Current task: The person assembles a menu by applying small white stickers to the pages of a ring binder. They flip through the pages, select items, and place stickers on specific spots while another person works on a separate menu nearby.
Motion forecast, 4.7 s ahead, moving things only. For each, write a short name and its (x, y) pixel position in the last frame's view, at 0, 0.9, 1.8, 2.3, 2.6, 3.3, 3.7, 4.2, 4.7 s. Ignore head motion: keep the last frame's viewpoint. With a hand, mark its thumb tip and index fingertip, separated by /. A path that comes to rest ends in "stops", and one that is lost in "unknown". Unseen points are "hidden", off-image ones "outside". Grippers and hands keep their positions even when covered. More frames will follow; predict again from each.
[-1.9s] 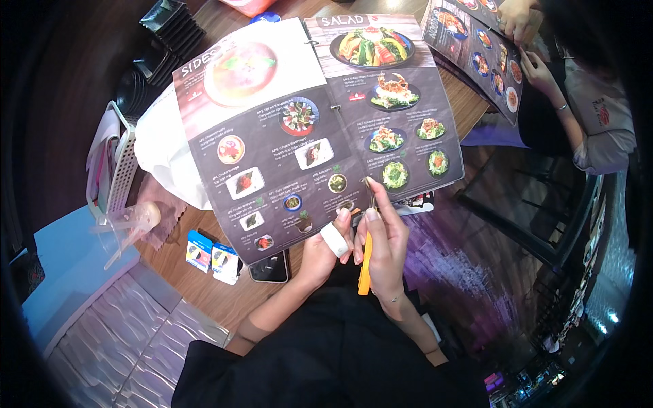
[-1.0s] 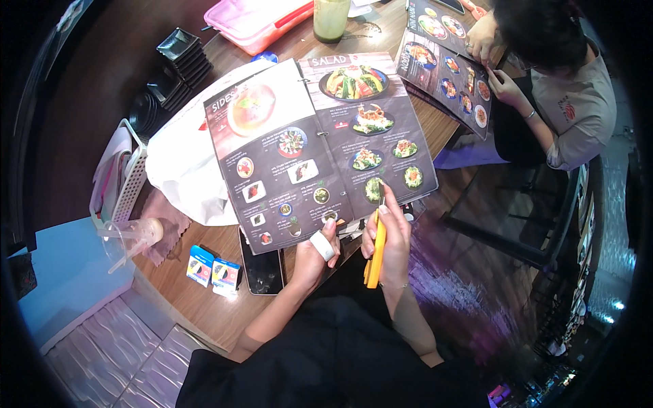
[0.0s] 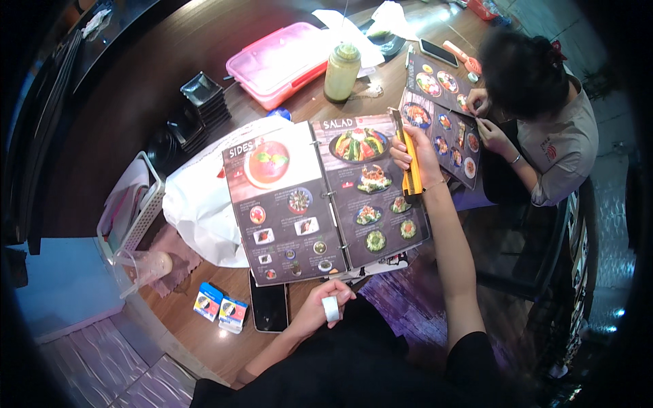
yellow utility knife: (410, 163) (370, 130) (394, 150) stops
roll of white ring stickers: (331, 309) (311, 283) (389, 267) (399, 287) (403, 287) (400, 281) (418, 279) (433, 287) (421, 279)
left hand: (349, 289)/(351, 297) (318, 265)/(324, 267) (383, 282)/(382, 248) (384, 302)/(386, 277) (375, 295)/(373, 271) (364, 283)/(355, 253) (365, 291)/(354, 266) (369, 306)/(369, 308) (386, 287)/(392, 269)
right hand: (406, 125)/(399, 128) (363, 133)/(377, 119) (395, 273)/(407, 253) (400, 291)/(417, 273) (401, 296)/(420, 280) (397, 290)/(416, 275) (409, 281)/(429, 286) (424, 284)/(438, 295) (425, 285)/(437, 274)

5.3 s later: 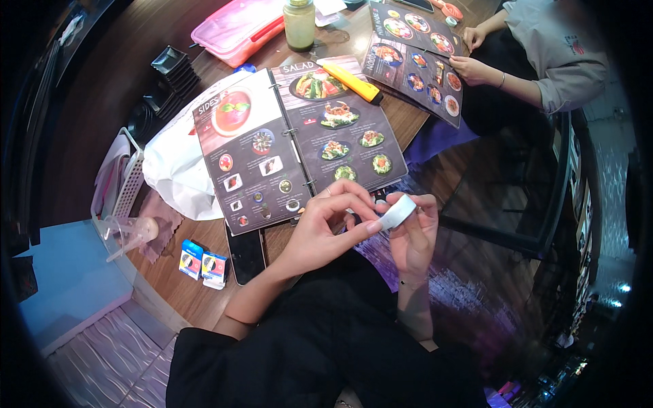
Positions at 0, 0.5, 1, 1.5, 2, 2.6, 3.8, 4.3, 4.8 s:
roll of white ring stickers: (399, 211) (381, 219) (362, 214) (363, 211) (360, 210) (349, 211) (285, 241) stops
left hand: (376, 229)/(371, 228) (376, 231)/(388, 198) (361, 226)/(367, 200) (362, 233)/(373, 202) (359, 236)/(374, 206) (351, 233)/(357, 201) (286, 258)/(298, 236) (285, 260)/(273, 236) (248, 209)/(227, 187)
right hand: (411, 212)/(411, 198) (388, 214)/(385, 200) (389, 216)/(393, 204) (372, 226)/(379, 211) (372, 227)/(379, 221) (365, 224)/(370, 219) (357, 198)/(357, 198) (361, 196)/(362, 196) (389, 182)/(388, 184)

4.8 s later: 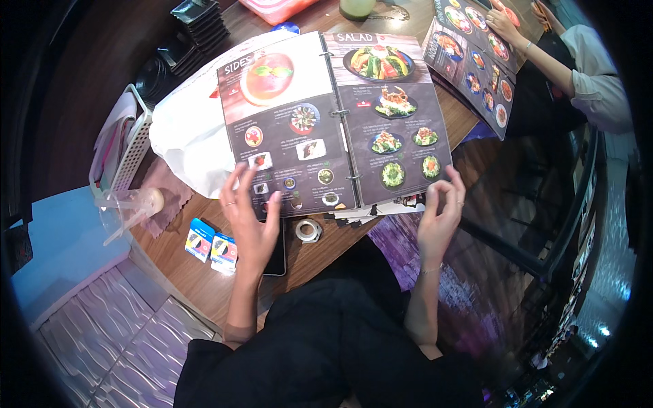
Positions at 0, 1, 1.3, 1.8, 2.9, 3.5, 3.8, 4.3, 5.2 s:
left hand: (273, 194)/(252, 167) (305, 217)/(286, 179) (294, 220)/(289, 187) (273, 217)/(280, 201) (332, 232)/(327, 215) (331, 192)/(326, 178) stops
right hand: (433, 188)/(432, 189) (439, 176)/(439, 176) (441, 177)/(439, 177) (441, 180)/(439, 181) (361, 170)/(348, 163) (361, 176)/(358, 175) stops

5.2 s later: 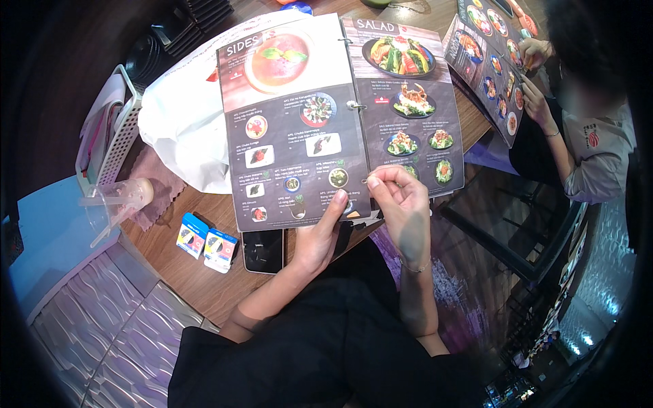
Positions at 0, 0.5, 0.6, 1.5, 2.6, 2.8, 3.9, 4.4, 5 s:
left hand: (342, 195)/(335, 176) (341, 194)/(337, 176) (341, 195)/(337, 176) (339, 195)/(334, 177) (338, 196)/(334, 178) (340, 195)/(335, 178) (343, 195)/(339, 181) (359, 205)/(350, 186) (374, 267)/(398, 249)
right hand: (370, 181)/(370, 179) (373, 179)/(380, 171) (373, 177)/(383, 167) (374, 174)/(388, 157) (370, 183)/(366, 183) (364, 189)/(366, 185) (371, 177)/(366, 180) (392, 198)/(387, 179) (438, 186)/(437, 175)

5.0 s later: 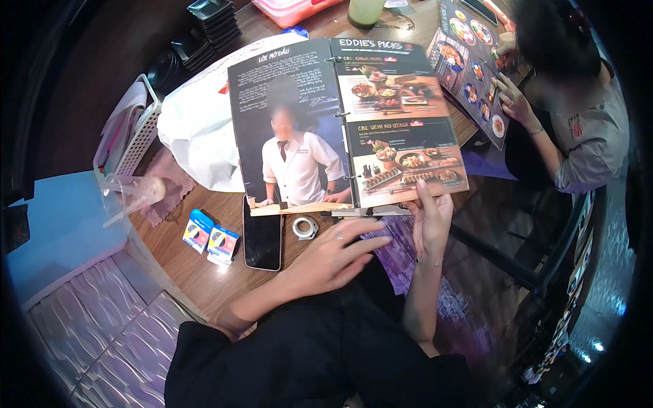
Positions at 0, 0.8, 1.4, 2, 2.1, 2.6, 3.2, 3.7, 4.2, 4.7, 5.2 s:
roll of white ring stickers: (304, 227) (304, 227) (312, 245) (307, 275) (311, 271) (325, 241) (338, 235) (345, 246) (333, 241) (326, 245) (335, 245)
left hand: (362, 258)/(382, 238) (310, 240)/(300, 223) (312, 256)/(315, 235) (311, 293)/(310, 260) (310, 291)/(310, 255) (321, 250)/(332, 219) (336, 225)/(351, 220) (363, 252)/(367, 242) (360, 242)/(361, 242) (346, 243)/(348, 240) (360, 246)/(363, 243)
right hand: (421, 183)/(421, 174) (416, 200)/(417, 200) (341, 242)/(342, 236) (345, 249)/(351, 221) (352, 245)/(365, 213) (390, 219)/(387, 204) (405, 223)/(412, 225) (399, 211)/(412, 197) (399, 223)/(408, 205) (414, 209)/(414, 198) (402, 209)/(406, 198)

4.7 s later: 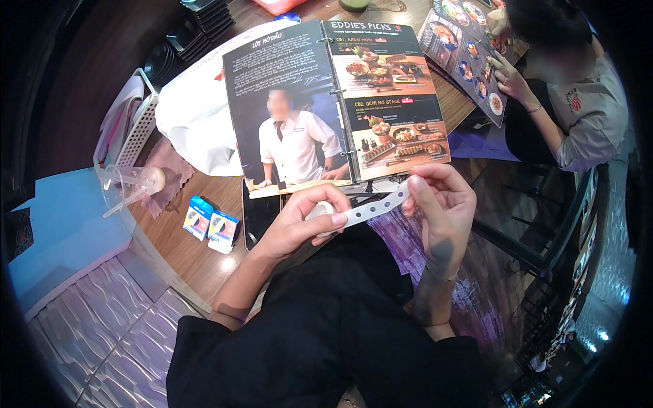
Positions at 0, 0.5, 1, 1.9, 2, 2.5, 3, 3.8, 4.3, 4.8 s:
roll of white ring stickers: (322, 217) (332, 217) (325, 218) (330, 227) (330, 226) (324, 216) (316, 218) (316, 236) (315, 233) (314, 223)
left hand: (344, 217)/(347, 215) (359, 221)/(363, 218) (354, 218)/(353, 210) (361, 235)/(368, 204) (359, 236)/(370, 203) (355, 222)/(359, 205) (346, 212)/(352, 201) (348, 224)/(346, 212) (350, 226)/(343, 205) (346, 221)/(338, 202)
right hand: (413, 179)/(412, 168) (400, 179)/(403, 169) (401, 193)/(406, 175) (396, 191)/(408, 178) (392, 192)/(402, 180) (372, 199)/(366, 187) (360, 216)/(366, 203) (359, 227)/(362, 223) (357, 224)/(368, 221) (366, 218)/(372, 214)

